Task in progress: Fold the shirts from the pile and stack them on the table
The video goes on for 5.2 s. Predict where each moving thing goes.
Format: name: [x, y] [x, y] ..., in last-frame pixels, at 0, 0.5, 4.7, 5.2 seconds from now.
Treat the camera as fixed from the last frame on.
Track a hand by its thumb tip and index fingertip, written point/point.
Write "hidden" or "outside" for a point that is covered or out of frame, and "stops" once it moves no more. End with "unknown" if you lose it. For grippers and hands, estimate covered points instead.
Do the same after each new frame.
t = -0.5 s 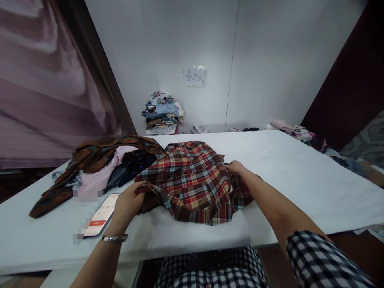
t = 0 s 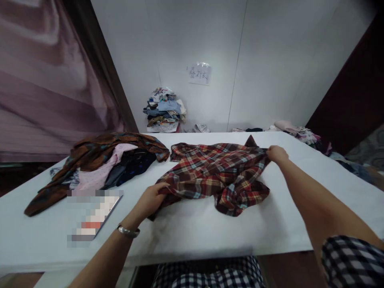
red and brown plaid shirt: [213, 172] [204, 183] hidden [195, 177]
right hand: [263, 155]/[262, 154] [252, 156]/[256, 154] [300, 179]/[297, 181] [284, 185]/[281, 179]

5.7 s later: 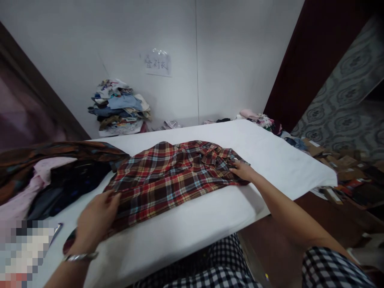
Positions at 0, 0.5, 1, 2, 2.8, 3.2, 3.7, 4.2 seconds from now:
red and brown plaid shirt: [168, 176] [161, 176] [168, 178] [167, 179] [169, 178] [178, 179] [186, 178] [181, 179]
left hand: [121, 193]/[117, 193] [209, 156]/[206, 154] [138, 110]/[136, 111] [116, 226]/[121, 220] [119, 223]/[126, 214] [124, 215]/[127, 207] [128, 166]/[129, 165] [138, 158]/[139, 158]
right hand: [229, 168]/[230, 164] [232, 175]/[232, 163] unknown

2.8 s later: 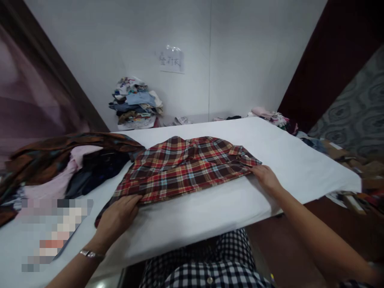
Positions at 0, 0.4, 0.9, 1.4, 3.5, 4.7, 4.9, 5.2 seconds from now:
red and brown plaid shirt: [181, 170] [189, 171] [196, 171] [192, 172] [180, 175] [189, 167] [188, 171] [182, 173]
left hand: [137, 205]/[142, 199] [142, 199]/[144, 192] [144, 156]/[144, 156] [153, 150]/[153, 150] [206, 165]/[208, 149] [141, 133]/[142, 132] [148, 142]/[149, 140] [150, 176]/[150, 176]
right hand: [254, 174]/[246, 172] [243, 173]/[237, 169] [220, 182]/[218, 172] [219, 181]/[217, 171] [205, 147]/[204, 145] [213, 92]/[215, 90] unknown

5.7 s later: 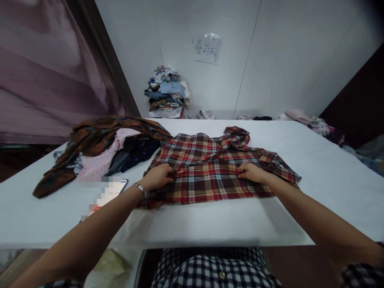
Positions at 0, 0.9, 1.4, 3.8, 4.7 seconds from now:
left hand: [172, 179]/[171, 176] [179, 181]/[191, 171] [182, 179]/[185, 181] [168, 163]/[166, 162] [184, 140]/[185, 135]
right hand: [239, 176]/[237, 176] [248, 188]/[239, 187] [250, 182]/[240, 178] [239, 173]/[236, 164] [242, 131]/[245, 135]

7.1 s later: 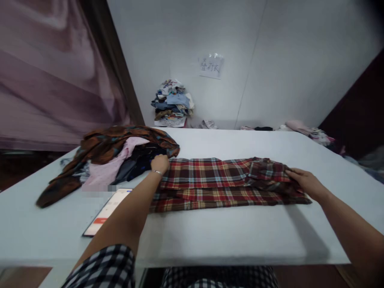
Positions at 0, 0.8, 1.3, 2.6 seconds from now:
red and brown plaid shirt: [222, 184] [217, 184] [211, 180] [225, 179]
left hand: [167, 161]/[167, 162] [203, 170]/[202, 164] [201, 199]/[203, 194] [181, 160]/[186, 165]

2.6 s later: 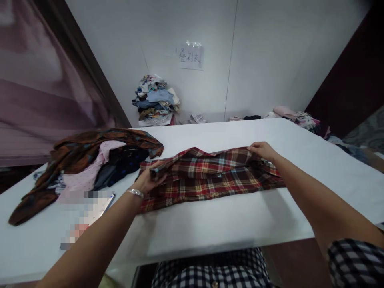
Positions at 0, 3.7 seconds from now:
red and brown plaid shirt: [207, 174] [196, 178]
right hand: [247, 151]/[249, 153] [240, 156]/[237, 153]

